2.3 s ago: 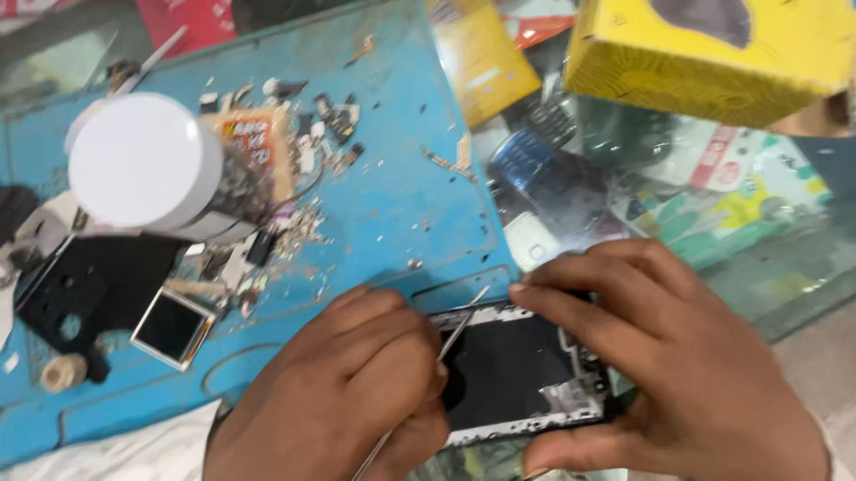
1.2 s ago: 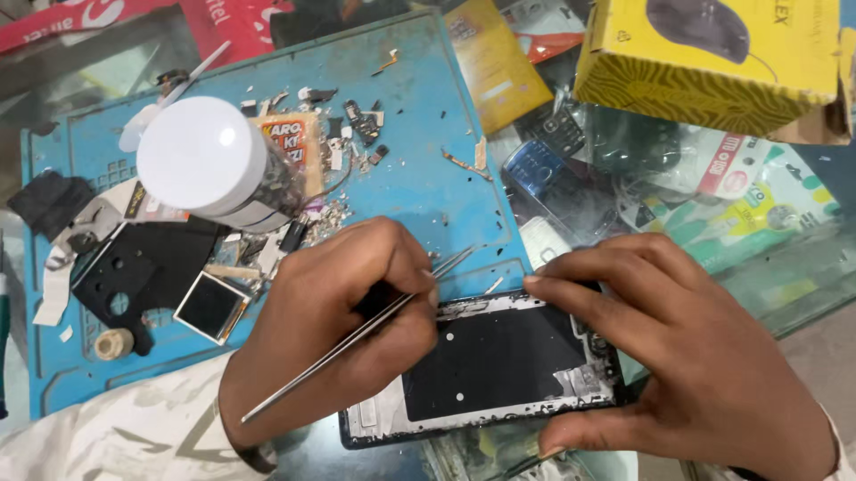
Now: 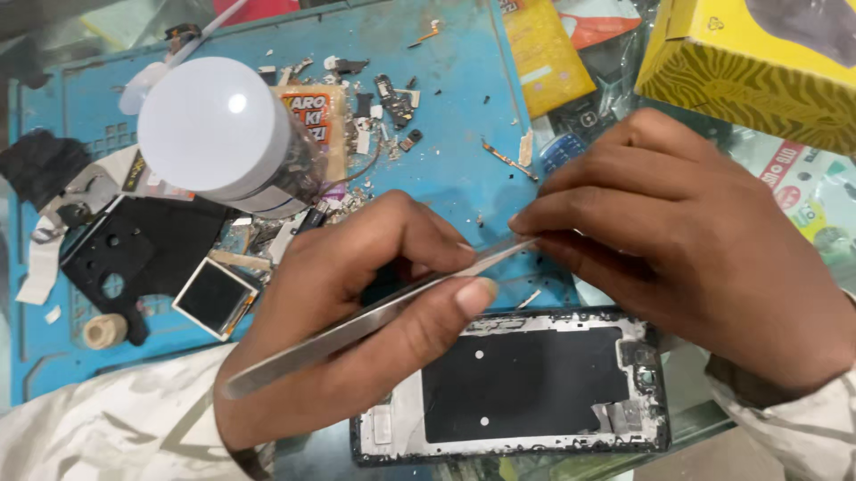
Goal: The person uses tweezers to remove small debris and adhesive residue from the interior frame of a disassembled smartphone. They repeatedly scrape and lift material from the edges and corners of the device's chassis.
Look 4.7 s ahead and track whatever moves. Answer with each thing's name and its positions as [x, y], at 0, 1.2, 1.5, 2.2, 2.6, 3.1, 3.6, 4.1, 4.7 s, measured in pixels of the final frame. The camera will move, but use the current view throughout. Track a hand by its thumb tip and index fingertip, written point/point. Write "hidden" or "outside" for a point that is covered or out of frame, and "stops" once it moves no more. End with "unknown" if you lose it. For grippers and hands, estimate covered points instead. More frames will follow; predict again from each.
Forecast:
metal tweezers: [381, 315] [357, 314] [356, 312] [364, 305] [373, 323] outside outside outside outside
disassembled smartphone chassis: [508, 385] [508, 385] [508, 385] [507, 391] [518, 402] [546, 398] [561, 397] [570, 391] [558, 387]
left hand: [475, 302]/[450, 287] [444, 283]/[427, 283] [440, 283]/[425, 281] [449, 278]/[433, 280] [464, 303]/[443, 299] outside outside outside outside/[332, 480]
right hand: [543, 257]/[528, 219] [549, 214]/[544, 186] [547, 212]/[548, 185] [625, 477]/[643, 326] [618, 480]/[651, 322] outside/[692, 340] [643, 466]/[706, 345] [646, 466]/[711, 343] [635, 480]/[702, 337]

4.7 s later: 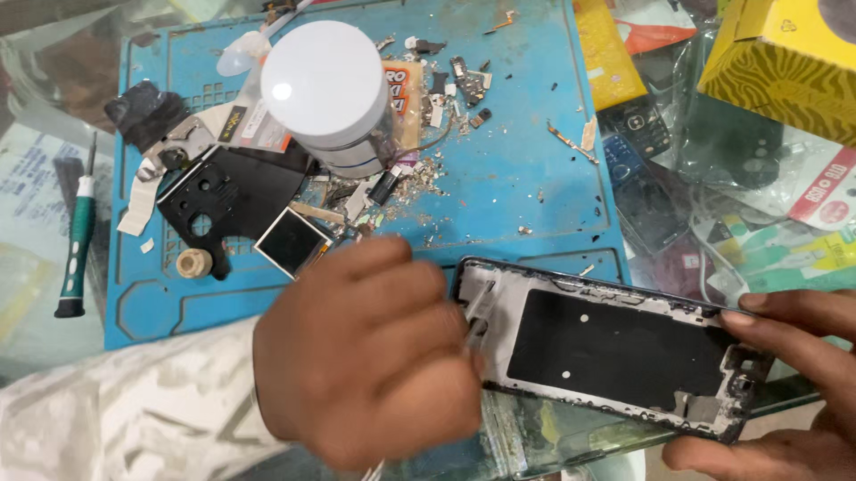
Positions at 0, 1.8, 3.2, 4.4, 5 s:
metal tweezers: [428, 385] [315, 371] [411, 391] [450, 344] [446, 352]
disassembled smartphone chassis: [605, 349] hidden [534, 403] [525, 374] [528, 377]
left hand: [440, 393]/[430, 368] [402, 354]/[365, 343] [470, 345]/[467, 329] [455, 371]/[448, 342] [476, 349]/[463, 320]

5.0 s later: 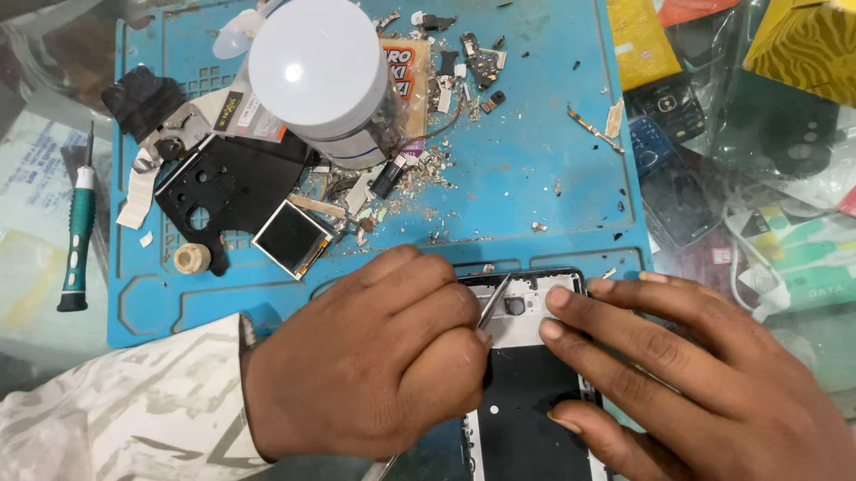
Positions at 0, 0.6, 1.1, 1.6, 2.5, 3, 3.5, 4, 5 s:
metal tweezers: [441, 383] [368, 388] [376, 406] [339, 404] [339, 405] [336, 378] [330, 372] [334, 385] [334, 417]
disassembled smartphone chassis: [532, 408] [532, 412] [532, 415] [531, 416] [532, 420] stops
left hand: [474, 380]/[460, 350] [412, 359]/[397, 346] [414, 382]/[403, 364] [419, 354]/[399, 343] [453, 340]/[419, 337] [449, 345]/[427, 328] [447, 352]/[422, 334] [449, 351]/[421, 335] [437, 369]/[413, 353]

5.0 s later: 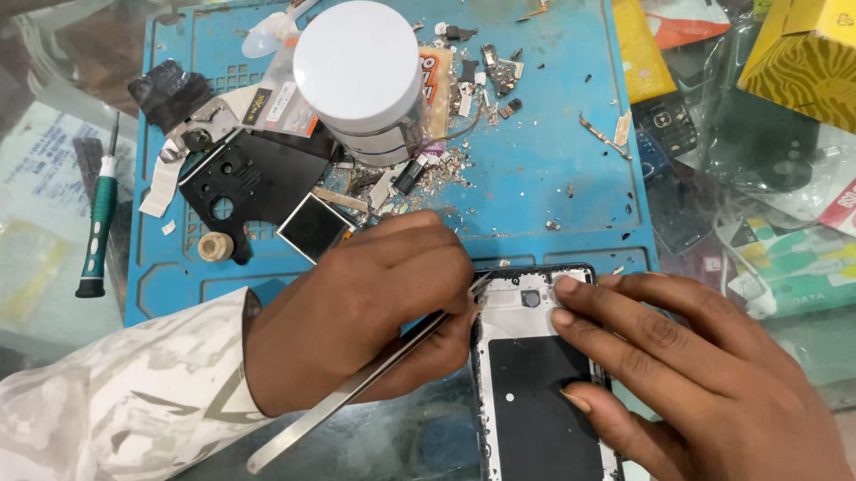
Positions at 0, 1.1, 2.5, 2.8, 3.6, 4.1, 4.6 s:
metal tweezers: [374, 370] [376, 368] [404, 383] [420, 380] [409, 353] [423, 325] [420, 317]
disassembled smartphone chassis: [544, 397] [545, 393] [540, 417] [553, 415] [544, 392] [535, 394] [534, 385]
left hand: [466, 333]/[449, 313] [468, 312]/[451, 302] [486, 302]/[471, 301] [484, 310]/[473, 310] [464, 360]/[426, 339] [458, 343]/[445, 317] [433, 305]/[424, 288]
right hand: [576, 396]/[566, 315] [571, 400]/[571, 311] outside/[539, 433] outside/[555, 429] outside/[543, 386] outside/[538, 344] [583, 477]/[537, 359]

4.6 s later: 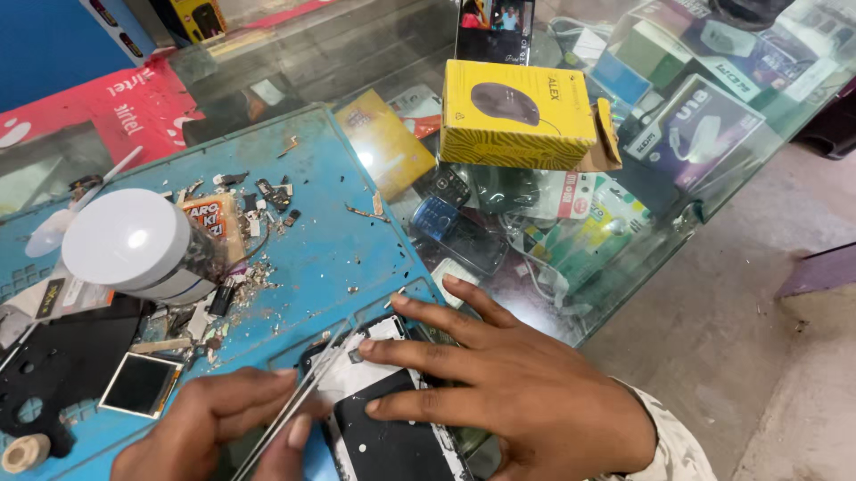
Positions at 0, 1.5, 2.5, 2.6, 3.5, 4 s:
metal tweezers: [284, 417] [264, 456] stops
left hand: [295, 400]/[279, 389] [282, 453]/[257, 454] [288, 453]/[260, 453] stops
right hand: outside/[376, 411] [464, 310]/[425, 279] [429, 298]/[426, 273] [428, 296]/[426, 272] [406, 255]/[396, 241] [402, 261]/[407, 235]

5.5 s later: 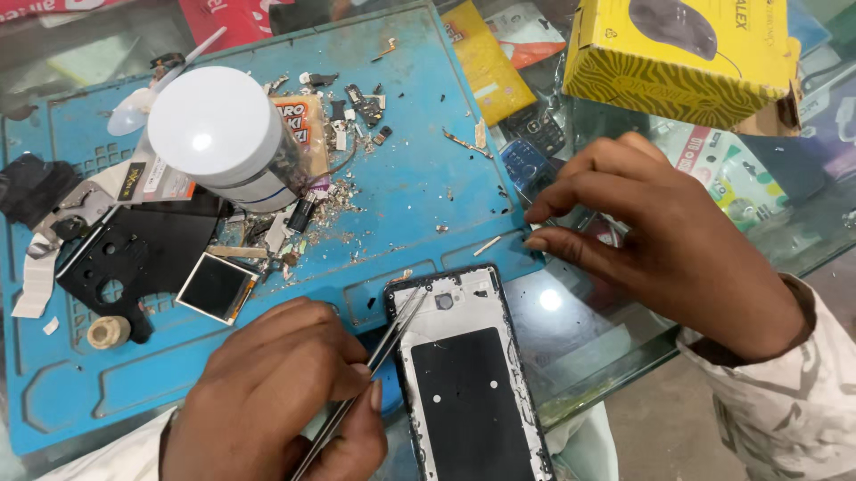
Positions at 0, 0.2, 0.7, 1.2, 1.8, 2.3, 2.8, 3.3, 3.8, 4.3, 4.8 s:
right hand: [540, 251]/[541, 223] [553, 268]/[539, 234] [581, 301]/[522, 243] [542, 268]/[517, 238] [520, 201]/[510, 177] [528, 213]/[505, 184] [524, 187]/[473, 146] [552, 204]/[496, 175] [583, 287]/[494, 218] [562, 233]/[520, 208] [562, 233]/[505, 199]

